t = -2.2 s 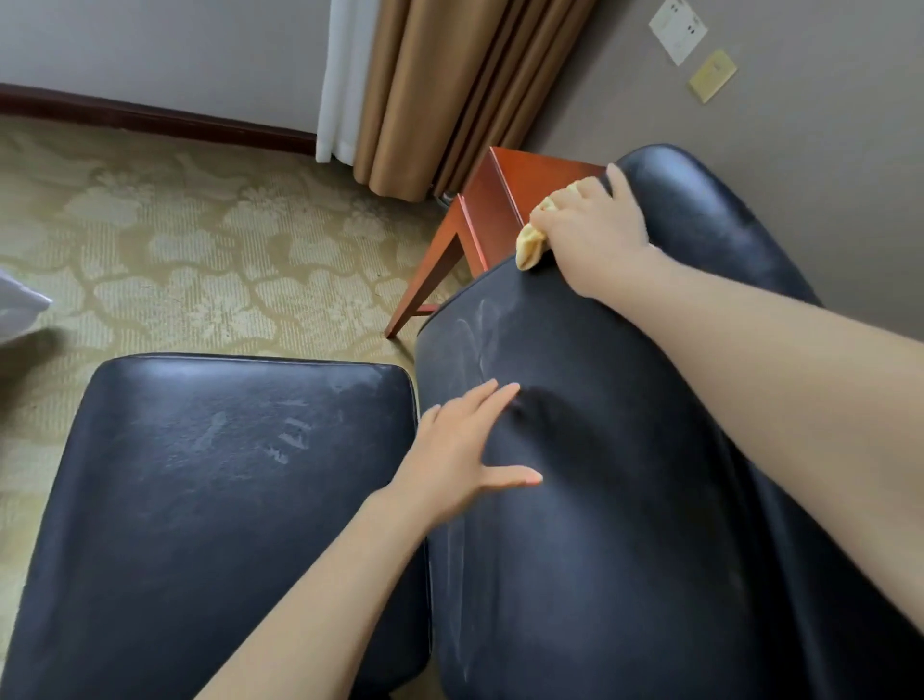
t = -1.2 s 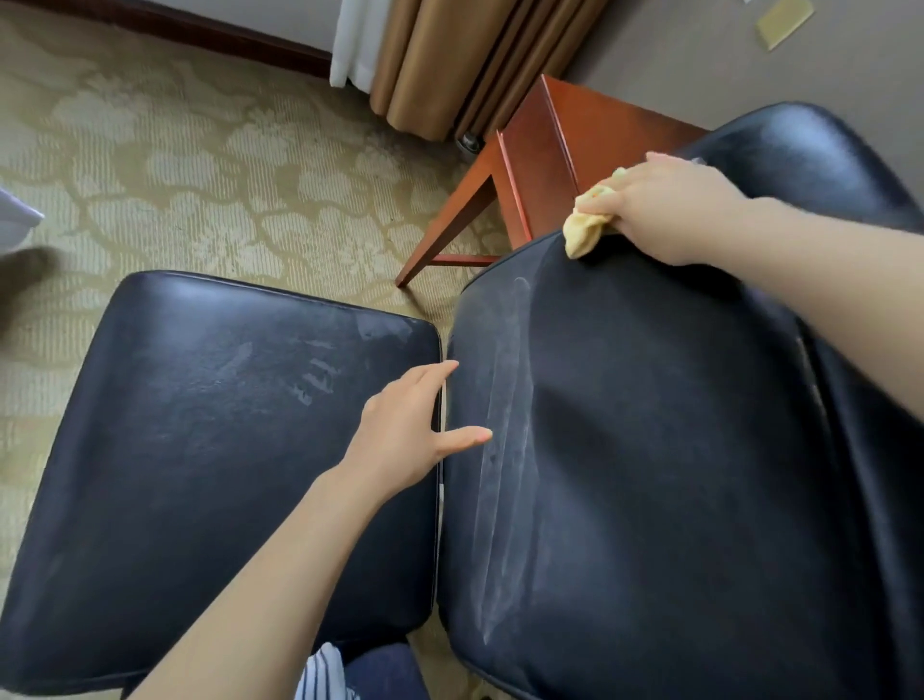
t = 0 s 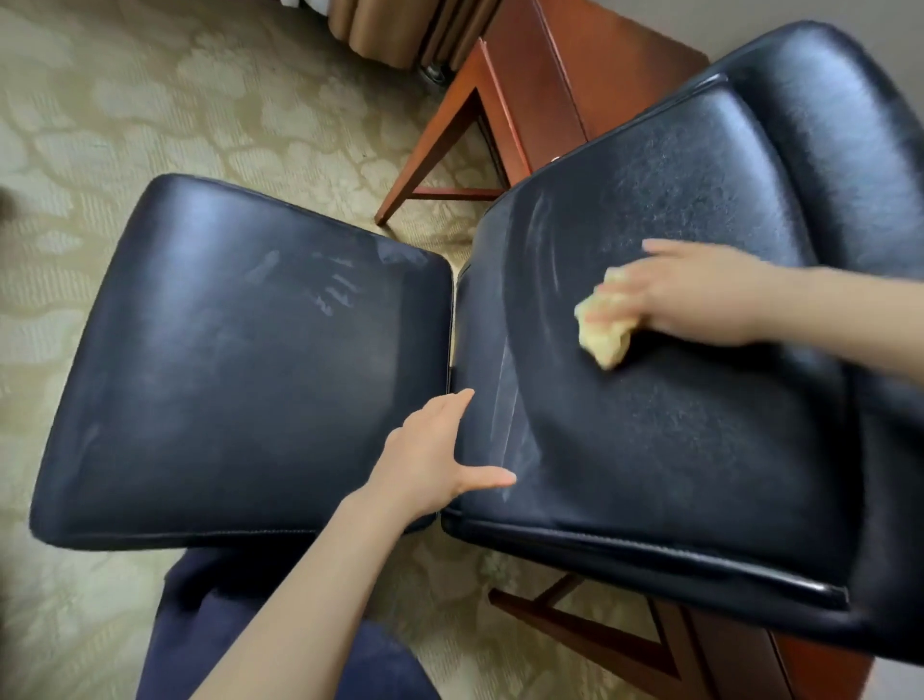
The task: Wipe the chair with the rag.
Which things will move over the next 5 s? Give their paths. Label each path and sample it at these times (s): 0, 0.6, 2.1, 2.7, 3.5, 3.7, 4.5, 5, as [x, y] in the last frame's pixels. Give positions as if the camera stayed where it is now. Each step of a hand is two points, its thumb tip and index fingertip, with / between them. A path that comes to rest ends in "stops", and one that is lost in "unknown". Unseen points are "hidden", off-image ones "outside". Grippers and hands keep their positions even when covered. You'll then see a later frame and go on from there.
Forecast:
yellow rag: [605, 326] [506, 474] [714, 524] [639, 209] [512, 398] [551, 378] [475, 319] [488, 492]
left hand: [519, 478]/[470, 383] [536, 554]/[488, 483] [571, 512]/[544, 437] [522, 413]/[502, 362] [492, 475]/[465, 374] [502, 473]/[474, 374] [503, 457]/[477, 366] [468, 519]/[449, 419]
right hand: [630, 303]/[578, 314] [522, 476]/[505, 469] [749, 511]/[679, 510] [691, 206]/[646, 202] [521, 391]/[497, 396] [570, 367]/[525, 377] [481, 328]/[473, 309] [501, 498]/[473, 488]

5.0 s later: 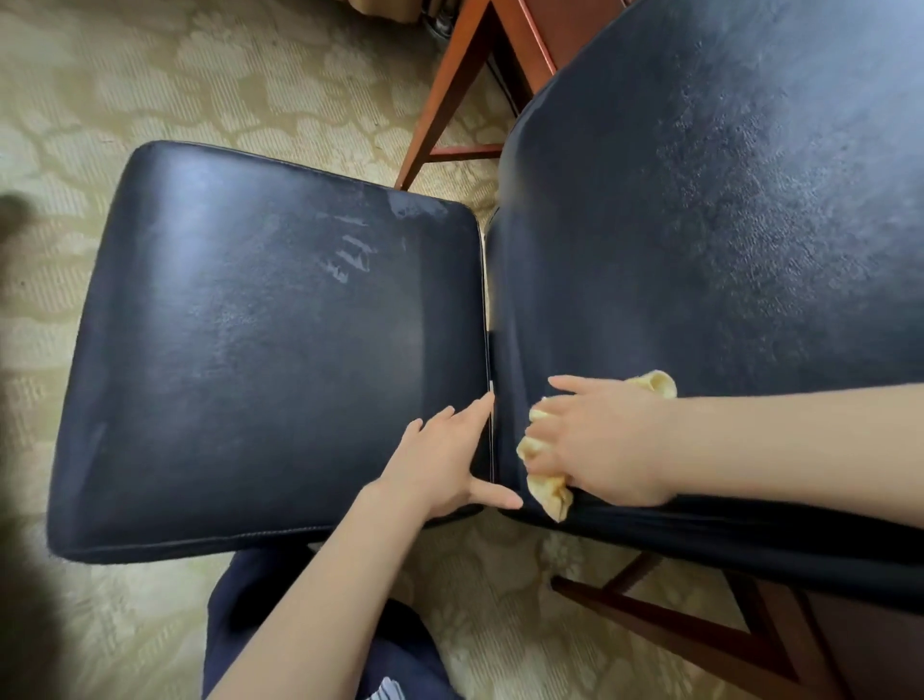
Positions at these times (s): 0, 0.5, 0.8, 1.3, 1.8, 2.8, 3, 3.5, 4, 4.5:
yellow rag: [549, 469] [566, 307] [544, 354] [572, 479] [754, 427] [589, 381] [537, 412] [751, 334] [580, 281] [536, 394]
left hand: [526, 503]/[492, 383] [519, 488]/[485, 365] [515, 479]/[497, 355] [544, 470]/[570, 376] [573, 422]/[632, 382] [567, 343]/[619, 323] [549, 341]/[609, 328] [527, 350]/[571, 321] [491, 325]/[525, 278] [486, 331]/[515, 283]
right hand: [568, 475]/[528, 465] [613, 306]/[569, 307] [565, 373]/[547, 342] [578, 483]/[561, 442] [826, 454]/[773, 395] [603, 403]/[593, 366] [550, 441]/[541, 411] [767, 372]/[780, 310] [574, 313]/[587, 250] [535, 410]/[533, 394]

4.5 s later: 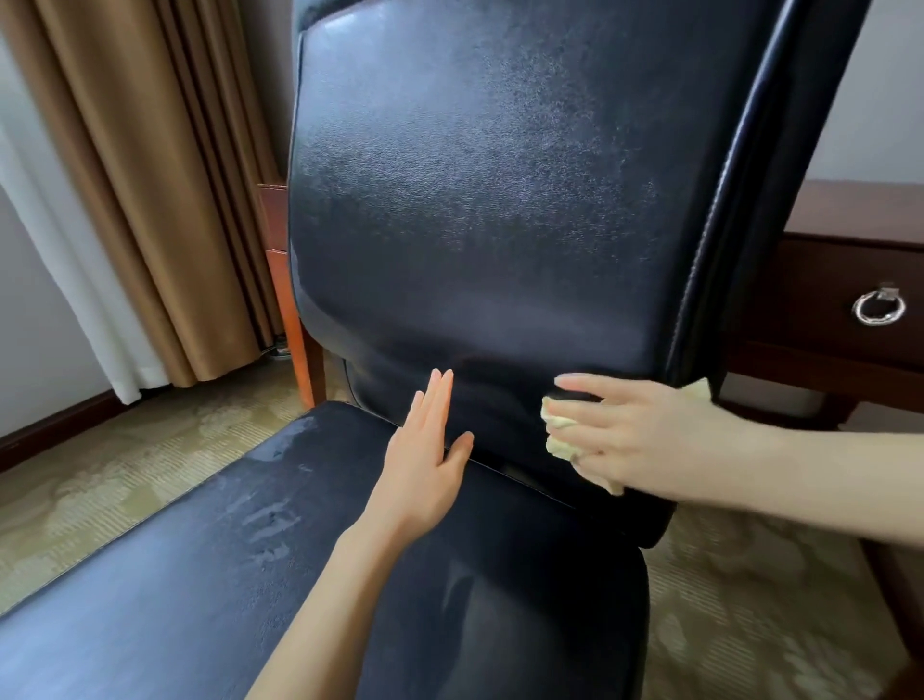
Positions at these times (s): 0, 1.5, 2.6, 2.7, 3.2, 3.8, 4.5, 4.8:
yellow rag: [566, 437] [570, 438] [506, 368] [520, 402] [640, 498] [717, 144] [619, 475] [513, 472]
left hand: [466, 428]/[448, 363] [471, 428]/[452, 358] [460, 408]/[472, 391] [471, 415]/[484, 394] [555, 411]/[547, 316] [559, 421]/[583, 309] [533, 428]/[553, 363] [505, 429]/[509, 429]
right hand: [581, 449]/[564, 443] [587, 454]/[575, 439] [477, 399]/[441, 360] [505, 439]/[467, 399] [652, 492]/[627, 477] [732, 168]/[703, 137] [600, 513]/[582, 512] [492, 473]/[477, 392]

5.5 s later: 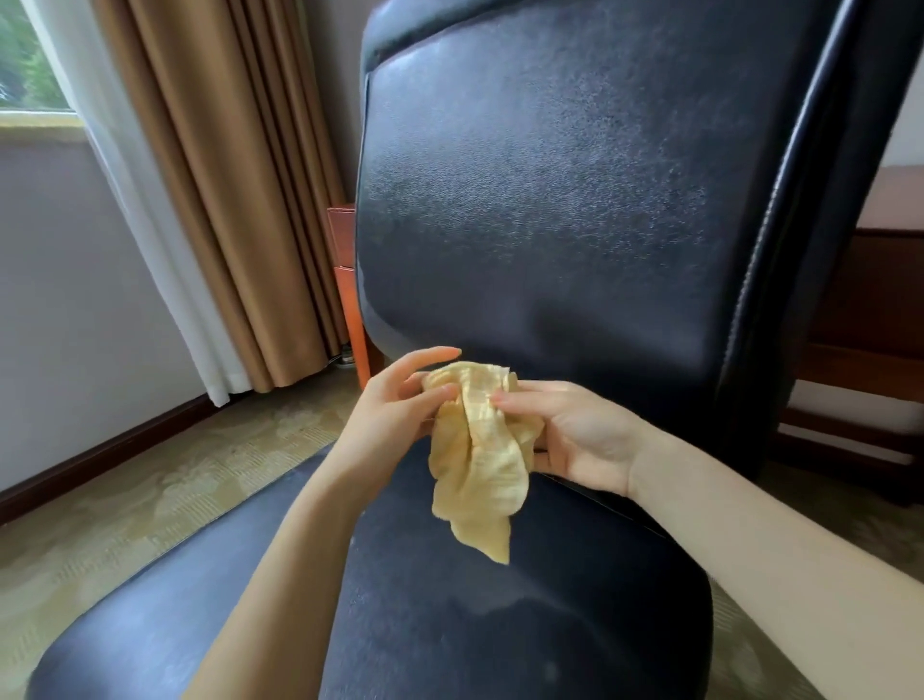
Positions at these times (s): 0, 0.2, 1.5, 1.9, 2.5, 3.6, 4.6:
yellow rag: [479, 450] [495, 399] [368, 389] [274, 388] [91, 280] [270, 352] [380, 371]
black leather chair: [541, 339] [541, 339] [483, 382] [432, 374] [358, 356] [401, 353] [401, 353]
left hand: [444, 387]/[453, 354] [447, 397]/[446, 357] [361, 397]/[361, 360] [267, 393]/[260, 360] [90, 332]/[61, 289] [283, 378]/[230, 345] [395, 390]/[353, 369]
right hand: [488, 391]/[468, 395] [489, 366]/[476, 362] [530, 402]/[491, 353] [463, 385]/[440, 344] [255, 330]/[212, 269] [319, 339]/[281, 305] [376, 320]/[347, 278]

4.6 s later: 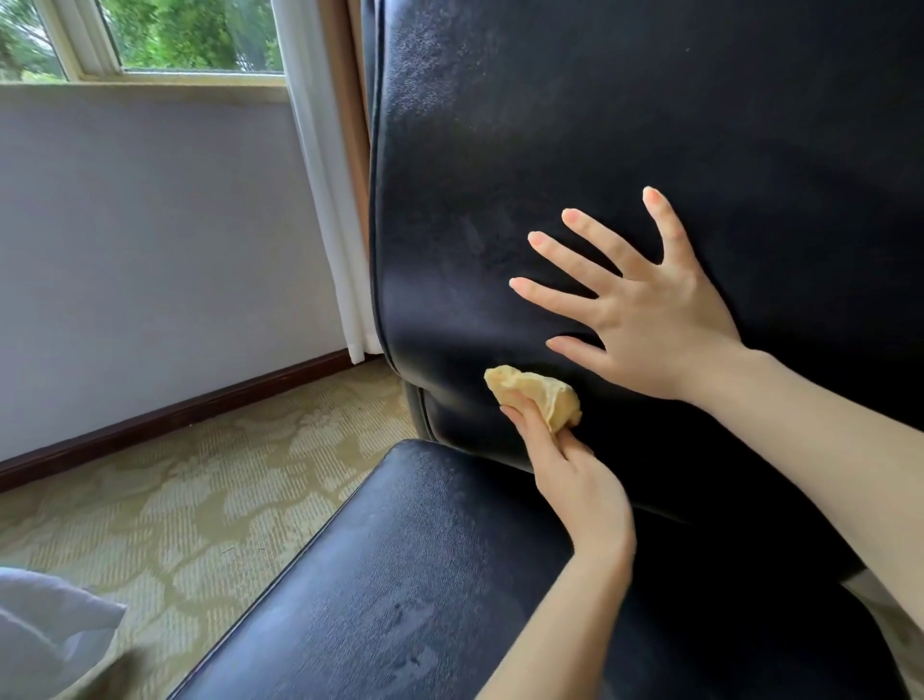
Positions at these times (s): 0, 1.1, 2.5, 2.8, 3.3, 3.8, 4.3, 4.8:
yellow rag: [536, 395] [561, 402] [530, 440] [657, 489] [574, 341] [567, 460] [814, 512] outside
black leather chair: [614, 404] [614, 404] [614, 404] [614, 404] [614, 404] [614, 404] [653, 377] [679, 345]
left hand: [551, 426]/[502, 386] [569, 440]/[570, 374] [476, 458]/[499, 343] [509, 475]/[545, 371] [486, 466]/[529, 366] [474, 468]/[486, 379] [655, 458]/[692, 345] [730, 460]/[766, 337]
right hand: [549, 332]/[521, 268] [550, 322]/[516, 298] [552, 450]/[515, 419] [724, 474]/[668, 451] [620, 365]/[579, 342] [621, 510]/[594, 498] outside/[832, 466] outside

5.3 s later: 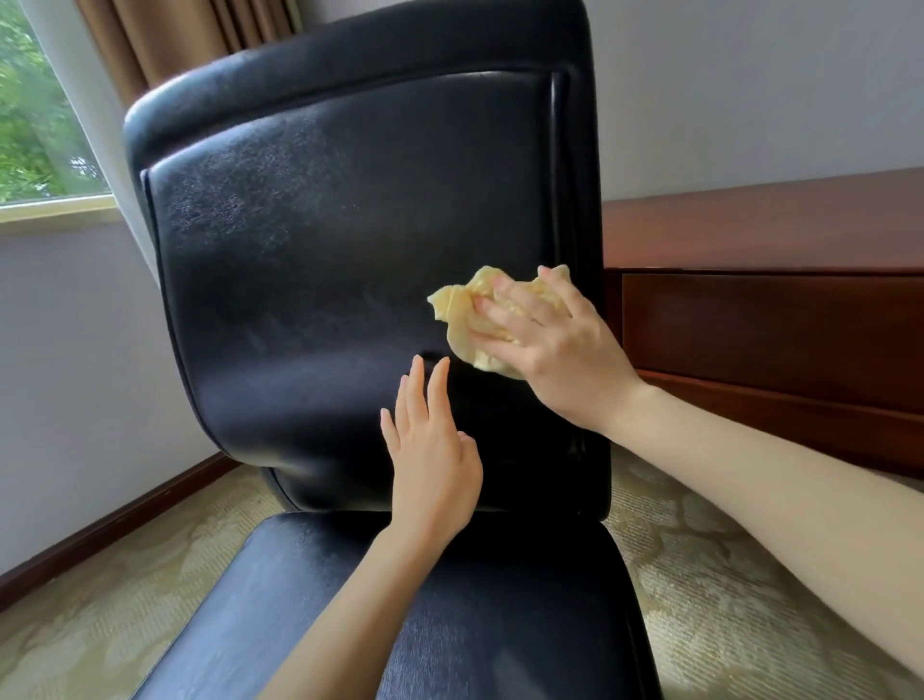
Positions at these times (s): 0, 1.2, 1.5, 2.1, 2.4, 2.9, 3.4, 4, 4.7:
yellow rag: [488, 319] [664, 264] [685, 238] [677, 296] [682, 285] [607, 351] [645, 375] [920, 438] [872, 391]
black leather chair: [375, 382] [416, 349] [414, 341] [411, 344] [412, 352] [425, 346] [458, 341] [554, 440] [631, 653]
left hand: [448, 432]/[433, 354] [558, 347]/[555, 271] [582, 341]/[552, 249] [567, 352]/[535, 249] [568, 354]/[529, 246] [563, 344]/[526, 260] [602, 348]/[564, 254] [725, 452]/[693, 295] [813, 490]/[807, 329]
right hand: [519, 338]/[483, 331] [681, 267]/[681, 220] [721, 231]/[718, 196] [707, 268]/[684, 236] [687, 271]/[675, 236] [588, 331]/[587, 302] [623, 348]/[621, 343] [876, 444]/[913, 395] [908, 488]/[865, 406]

